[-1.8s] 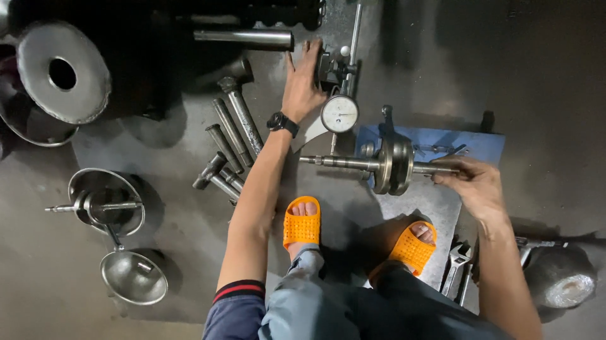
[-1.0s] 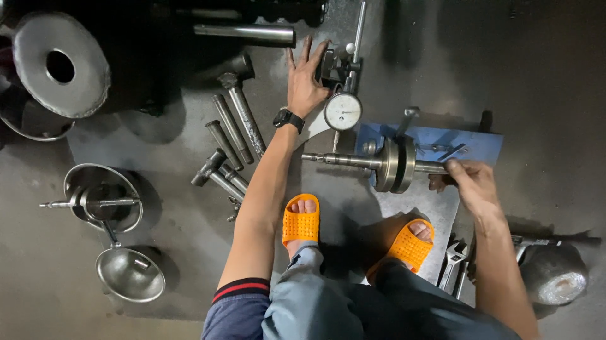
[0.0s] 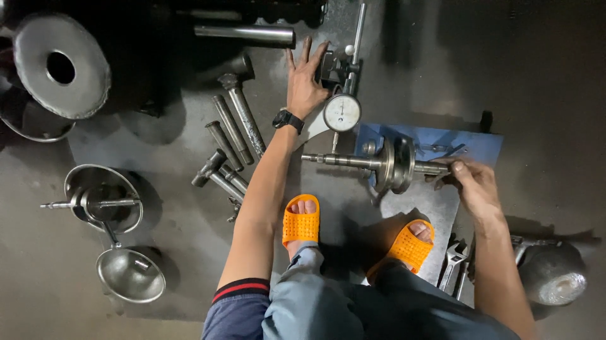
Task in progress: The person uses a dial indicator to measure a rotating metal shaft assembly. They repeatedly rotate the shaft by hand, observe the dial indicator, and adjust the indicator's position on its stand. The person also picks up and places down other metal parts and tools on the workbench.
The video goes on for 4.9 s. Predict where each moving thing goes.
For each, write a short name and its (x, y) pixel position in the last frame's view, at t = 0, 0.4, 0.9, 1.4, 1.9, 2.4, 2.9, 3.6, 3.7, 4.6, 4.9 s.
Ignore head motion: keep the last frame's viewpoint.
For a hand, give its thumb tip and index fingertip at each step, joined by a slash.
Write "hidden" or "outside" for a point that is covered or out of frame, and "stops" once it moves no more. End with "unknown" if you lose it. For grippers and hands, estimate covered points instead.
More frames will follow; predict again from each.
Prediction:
steel crankshaft with connecting rod: (395, 164) (394, 165) (394, 166) (394, 166) (395, 167) (395, 171) (424, 244) (437, 195) (430, 188) (393, 164) (389, 165)
left hand: (329, 91)/(325, 42) (324, 93)/(323, 42) (327, 90)/(323, 42) (328, 90)/(322, 43) (332, 84)/(325, 42) (309, 109)/(290, 79) (314, 125)/(338, 124) (380, 191)/(383, 190) (373, 191)/(375, 182) (355, 166)/(355, 166) (324, 134)/(313, 109)
right hand: (451, 164)/(436, 164) (441, 174)/(438, 167) (448, 169)/(439, 161) (442, 175)/(442, 167) (423, 157)/(431, 123) (399, 183)/(405, 171) (471, 299)/(453, 273) (486, 226)/(485, 209) (484, 205)/(486, 197) (436, 174)/(438, 163) (477, 171)/(471, 161)

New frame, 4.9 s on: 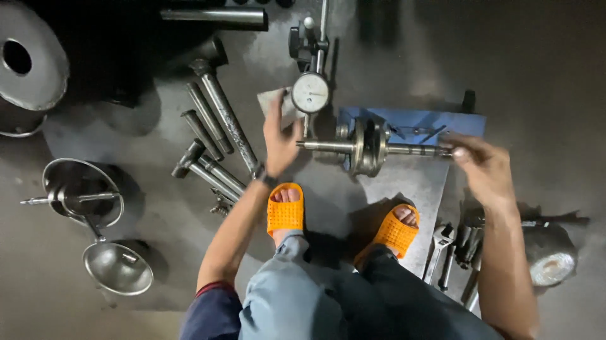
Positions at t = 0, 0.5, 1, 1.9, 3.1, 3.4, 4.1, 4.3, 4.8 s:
dial indicator on stand: (310, 93) (310, 95) (329, 95) (328, 98) stops
left hand: (299, 117)/(285, 90) (313, 60)/(298, 22) (330, 66)/(310, 18) (314, 75)/(309, 22) stops
right hand: (453, 149)/(447, 140) (435, 147)/(433, 157) (440, 149)/(442, 145) (435, 164)/(437, 149) (435, 162)/(437, 151) (445, 154)/(441, 151) (442, 155)/(436, 153) stops

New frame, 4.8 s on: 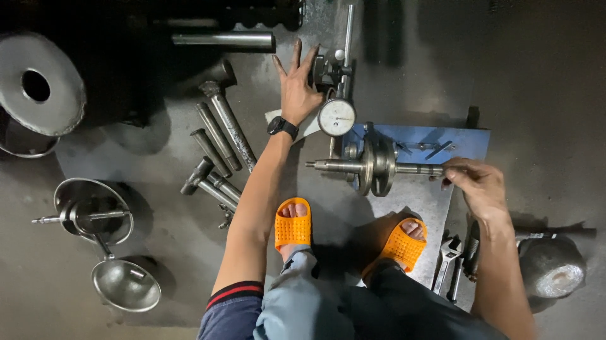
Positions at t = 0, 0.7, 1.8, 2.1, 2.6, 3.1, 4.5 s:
left hand: (317, 95)/(315, 44) (318, 208)/(322, 202) (316, 206)/(322, 200) (316, 207)/(322, 199) (316, 208)/(321, 199) (316, 206)/(323, 199) (331, 180)/(331, 179)
right hand: (447, 174)/(445, 170) (442, 176)/(443, 165) (450, 171)/(442, 177) (441, 180)/(445, 164) (449, 166)/(448, 171) (453, 177)/(448, 156) (412, 191)/(421, 150)

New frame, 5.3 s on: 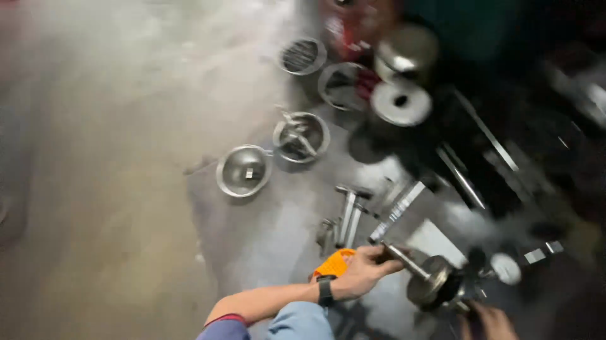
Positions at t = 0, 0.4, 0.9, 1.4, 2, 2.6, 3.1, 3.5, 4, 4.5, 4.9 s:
steel crankshaft with connecting rod: (436, 282) (328, 258) (287, 232) (278, 213) (271, 209) stops
short ribbed steel punch: (324, 233) (324, 233) (324, 233) (324, 233) (324, 233) (300, 249) (247, 259) (242, 216) (268, 202) (275, 211) (275, 221)
short steel bar with flared head: (382, 196) (382, 196) (382, 196) (382, 196) (382, 196) (382, 196) (382, 196) (390, 197) (365, 205) (311, 183) (333, 211)
left hand: (404, 264)/(408, 256) (297, 250)/(300, 246) (262, 233)/(265, 227) (260, 217)/(261, 218) (256, 211)/(257, 213) (298, 257)/(294, 232) (254, 257)/(251, 250) (248, 211)/(247, 200) (265, 202)/(260, 194) (265, 208)/(260, 198) (267, 214)/(261, 203)
right hand: (460, 315)/(468, 297) (346, 275)/(348, 265) (302, 242)/(298, 228) (292, 211)/(290, 206) (301, 201)/(301, 197) (294, 251)/(297, 237) (373, 220)/(375, 218) (385, 187)/(399, 187) (353, 193)/(349, 205) (263, 190)/(265, 183) (309, 216)/(310, 217)

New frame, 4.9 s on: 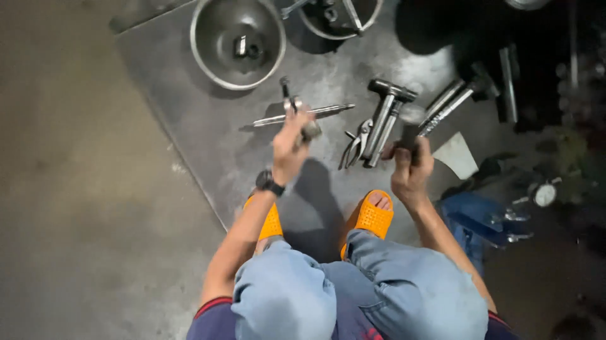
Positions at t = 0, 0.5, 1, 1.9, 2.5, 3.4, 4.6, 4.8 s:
steel crankshaft with connecting rod: (296, 115) (296, 115) (294, 118) outside (561, 262) (512, 232) (473, 226) (477, 226)
short ribbed steel punch: (308, 133) (345, 134) stops
short steel bar with flared head: (409, 130) (419, 95) (417, 89) stops
left hand: (312, 129)/(312, 116) (315, 153)/(316, 152) (271, 120)/(273, 117) outside (543, 235)/(545, 232) (493, 210)/(494, 207) (448, 224)/(447, 221) (448, 223)/(445, 221)
right hand: (402, 147)/(394, 145) (416, 118)/(419, 115) (324, 114)/(325, 111) outside (581, 288)/(592, 287) (536, 253)/(541, 253) (498, 270)/(498, 266) (500, 271)/(503, 266)

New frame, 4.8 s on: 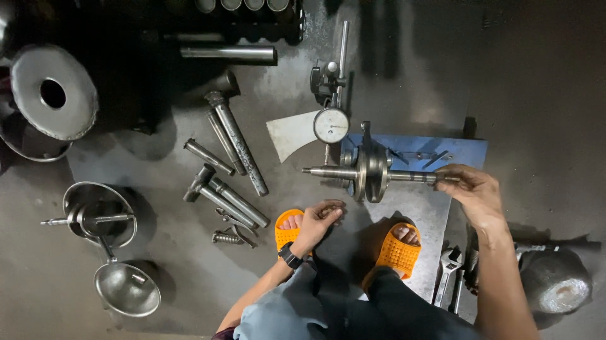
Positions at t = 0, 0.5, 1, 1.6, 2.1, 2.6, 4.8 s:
steel crankshaft with connecting rod: (371, 174) (371, 174) (371, 175) (370, 175) (372, 174) (372, 174) outside
left hand: (340, 213)/(343, 205) (339, 212)/(343, 204) (337, 211)/(342, 203) (336, 207)/(341, 201) (334, 201)/(332, 193) (326, 210)/(327, 206) outside
right hand: (437, 188)/(439, 173) (442, 177)/(439, 178) (436, 190)/(440, 173) (435, 188)/(440, 175) (357, 110)/(372, 110) (353, 109)/(366, 123) (336, 108)/(322, 81)

